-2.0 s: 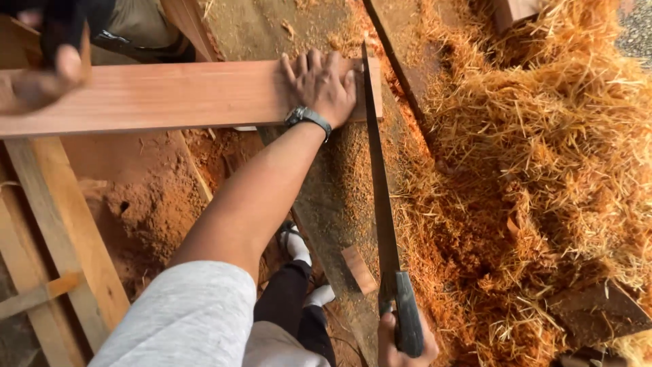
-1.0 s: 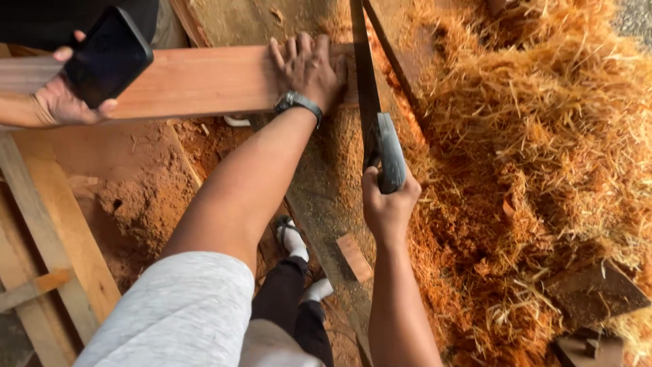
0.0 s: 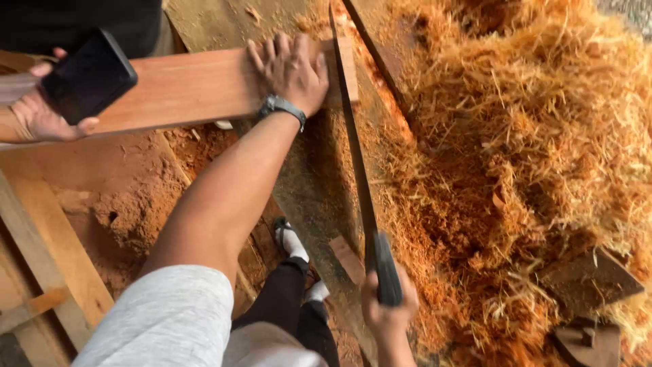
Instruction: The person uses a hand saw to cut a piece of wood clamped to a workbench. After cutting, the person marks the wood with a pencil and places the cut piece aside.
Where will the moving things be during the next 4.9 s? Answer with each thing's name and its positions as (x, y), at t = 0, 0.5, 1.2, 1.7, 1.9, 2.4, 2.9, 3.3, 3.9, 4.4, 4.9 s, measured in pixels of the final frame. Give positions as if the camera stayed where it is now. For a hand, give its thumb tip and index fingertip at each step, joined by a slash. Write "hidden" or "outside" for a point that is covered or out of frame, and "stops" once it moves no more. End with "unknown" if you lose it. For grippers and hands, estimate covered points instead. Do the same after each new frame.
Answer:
hand saw with black handle: (363, 183) (367, 209) (363, 197) (364, 214) (355, 150) (395, 217) (414, 211) (412, 207) stops
long reddish wooden plank: (178, 89) (179, 87) (168, 90) (176, 87) (171, 88) (180, 92) (169, 88) (163, 87) (165, 89) (175, 86) (176, 88)
left hand: (318, 55)/(307, 46) (318, 55)/(305, 45) (313, 52)/(301, 44) (315, 54)/(301, 40) (318, 48)/(302, 39) (325, 59)/(298, 32) (358, 104)/(344, 30) (366, 104)/(351, 21) (370, 92)/(348, 31) (378, 106)/(358, 58) (376, 104)/(349, 48)
right hand: (371, 276)/(376, 267) (376, 308)/(380, 299) (372, 295)/(377, 287) (374, 313)/(380, 301) (369, 246)/(368, 243) (393, 328)/(400, 318) (407, 311)/(426, 290) (404, 310)/(425, 289) (408, 309)/(427, 288) (403, 308)/(423, 288) (400, 309)/(424, 289)

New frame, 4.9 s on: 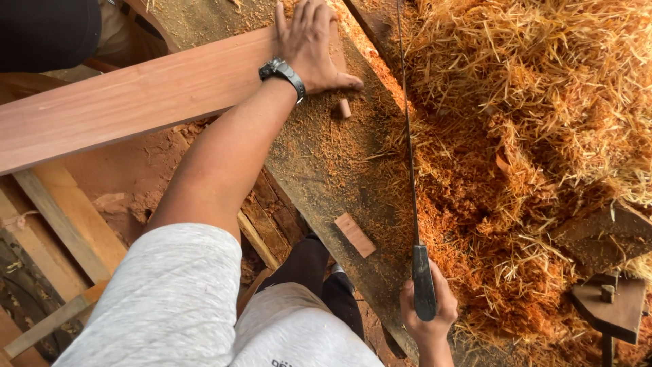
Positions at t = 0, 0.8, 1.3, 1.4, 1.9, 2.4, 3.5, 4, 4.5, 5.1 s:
hand saw with black handle: (413, 178) (414, 174) (421, 174) (420, 175) (420, 175) (379, 169) (366, 135) (364, 137) (368, 135) (361, 150)
long reddish wooden plank: (168, 92) (170, 89) (170, 97) (170, 98) (179, 97) (157, 95) (158, 92) (156, 91) (152, 92) (151, 96)
left hand: (367, 79)/(332, 24) (363, 65)/(334, 18) unknown
right hand: (408, 283)/(431, 262) (413, 283)/(433, 263) (424, 282)/(424, 283) (425, 281)/(425, 284) (427, 281)/(426, 280) (394, 278)/(398, 286) (386, 244)/(388, 235) (385, 245)/(388, 237) (384, 243)/(388, 259) (380, 253)/(385, 268)

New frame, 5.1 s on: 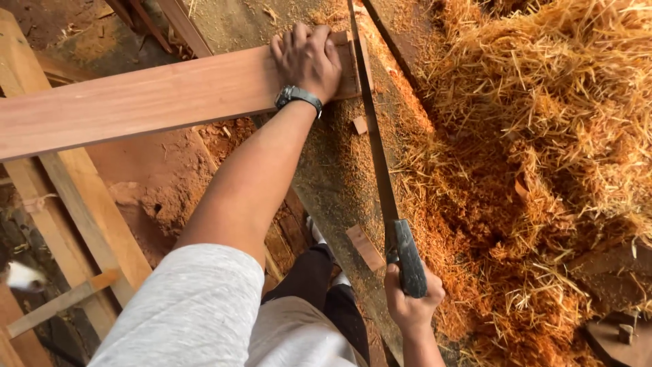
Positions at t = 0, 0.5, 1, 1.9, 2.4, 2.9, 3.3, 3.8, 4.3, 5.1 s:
hand saw with black handle: (380, 163) (379, 200) (389, 222) (361, 80) (376, 193) (361, 101) (425, 196) (435, 207) stops
long reddish wooden plank: (183, 94) (188, 92) (190, 91) (177, 96) (207, 85) (205, 89) (197, 88) (152, 102) (102, 82) (141, 77)
left hand: (327, 39)/(327, 35) (326, 41)/(327, 36) (328, 43)/(329, 31) (319, 37)/(321, 33) (325, 40)/(328, 31) (329, 36)/(325, 30) (333, 38)/(330, 35) (334, 49)/(332, 32) (327, 44)/(331, 27) (230, 42)/(189, 53)
right hand: (392, 267)/(395, 283) (392, 307)/(395, 322) (399, 325)/(400, 325) (370, 159)/(372, 175) (388, 286)/(389, 291) (380, 201)/(378, 196) (428, 312)/(444, 280) (351, 89)/(385, 72) (340, 49)/(344, 55) (422, 324)/(438, 298)

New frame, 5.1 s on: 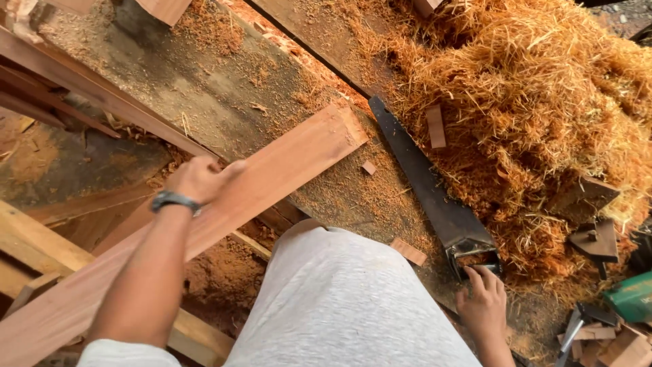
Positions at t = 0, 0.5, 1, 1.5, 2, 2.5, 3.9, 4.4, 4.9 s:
hand saw with black handle: (435, 199) (431, 205) (478, 207) (462, 207) (442, 188) (429, 189) (398, 177) (395, 174) (412, 199)
long reddish wooden plank: (199, 222) (202, 244) (221, 265) (220, 276) (213, 251) (220, 242) (217, 240) (219, 238) (223, 236)
left hand: (251, 162)/(220, 183) (238, 218)/(198, 234) (313, 184)/(293, 168) (349, 149)/(364, 119) (329, 148)/(337, 146) (341, 144)/(337, 124) (326, 141)/(331, 125) (333, 143)/(331, 125) (332, 143)/(333, 127)
right hand: (465, 289)/(467, 266) (478, 299)/(474, 272) (547, 300)/(552, 267) (531, 307)/(537, 272) (504, 276)/(512, 253) (495, 284)/(506, 259) (470, 270)/(473, 243) (461, 266)/(466, 237) (479, 288)/(487, 264)

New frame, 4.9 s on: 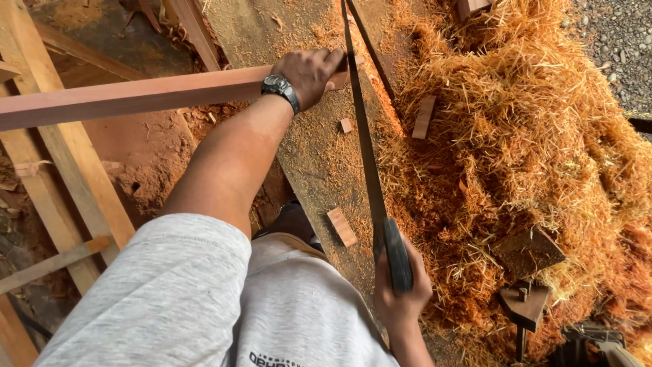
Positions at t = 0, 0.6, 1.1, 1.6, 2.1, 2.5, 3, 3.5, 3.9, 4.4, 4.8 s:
hand saw with black handle: (370, 163) (372, 174) (374, 150) (375, 82) (366, 62) (382, 136) (391, 142) (396, 108) (384, 46) (402, 98) (414, 137)
long reddish wooden plank: (178, 92) (196, 82) (213, 83) (197, 73) (197, 87) (202, 80) (200, 72) (197, 88) (186, 85) (187, 87) (184, 82)
left hand: (325, 74)/(333, 58) (334, 84)/(312, 63) (337, 82)/(313, 61) (338, 82)/(319, 68) (334, 81)/(314, 69) (338, 82)/(312, 58) (339, 81)/(314, 57) (338, 84)/(314, 64) (328, 82)/(321, 64) (342, 84)/(316, 60) (342, 82)/(313, 58)
right hand: (382, 253)/(401, 232) (377, 262)/(399, 241) (373, 233)/(393, 209) (368, 169)/(384, 141) (357, 141)/(370, 109) (369, 223)/(388, 199) (374, 242)/(393, 217) (371, 192)/(387, 163) (359, 132)/(372, 97) (371, 192)/(386, 158) (374, 227)/(390, 195)

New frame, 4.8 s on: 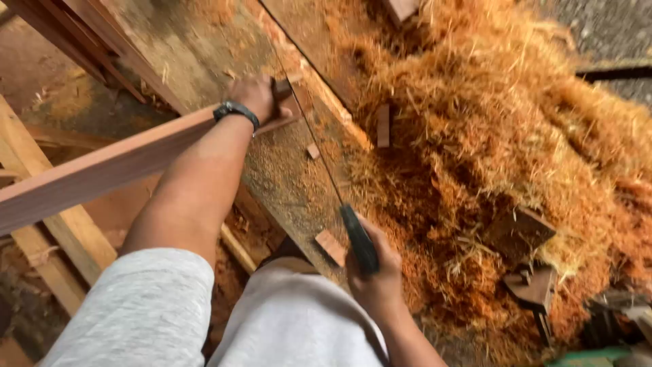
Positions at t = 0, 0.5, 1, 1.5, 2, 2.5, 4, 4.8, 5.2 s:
hand saw with black handle: (326, 168) (303, 113) (483, 168) (472, 176) (464, 197) stops
long reddish wooden plank: (148, 153) (143, 162) (147, 176) (144, 200) (152, 205) (216, 178) (153, 193) stops
metal try square: hidden hidden hidden outside outside outside outside (260, 124) (284, 116)
white marking pencil with black tip: hidden hidden hidden hidden hidden hidden hidden (430, 249) (390, 220)
left hand: (295, 114)/(264, 99) (286, 118)/(272, 100) (276, 126)/(292, 117) (295, 176)/(302, 136) (266, 189)/(278, 153) (211, 200)/(213, 143) (404, 309)/(430, 262) (259, 189)/(277, 159) (280, 182)/(298, 157)
right hand: (346, 248)/(353, 213) (325, 193)/(330, 158) (414, 285)/(443, 263) (409, 270)/(425, 255) (266, 186)/(283, 152) (384, 253)/(379, 263) outside (418, 256)/(425, 248) (378, 228)/(382, 219)

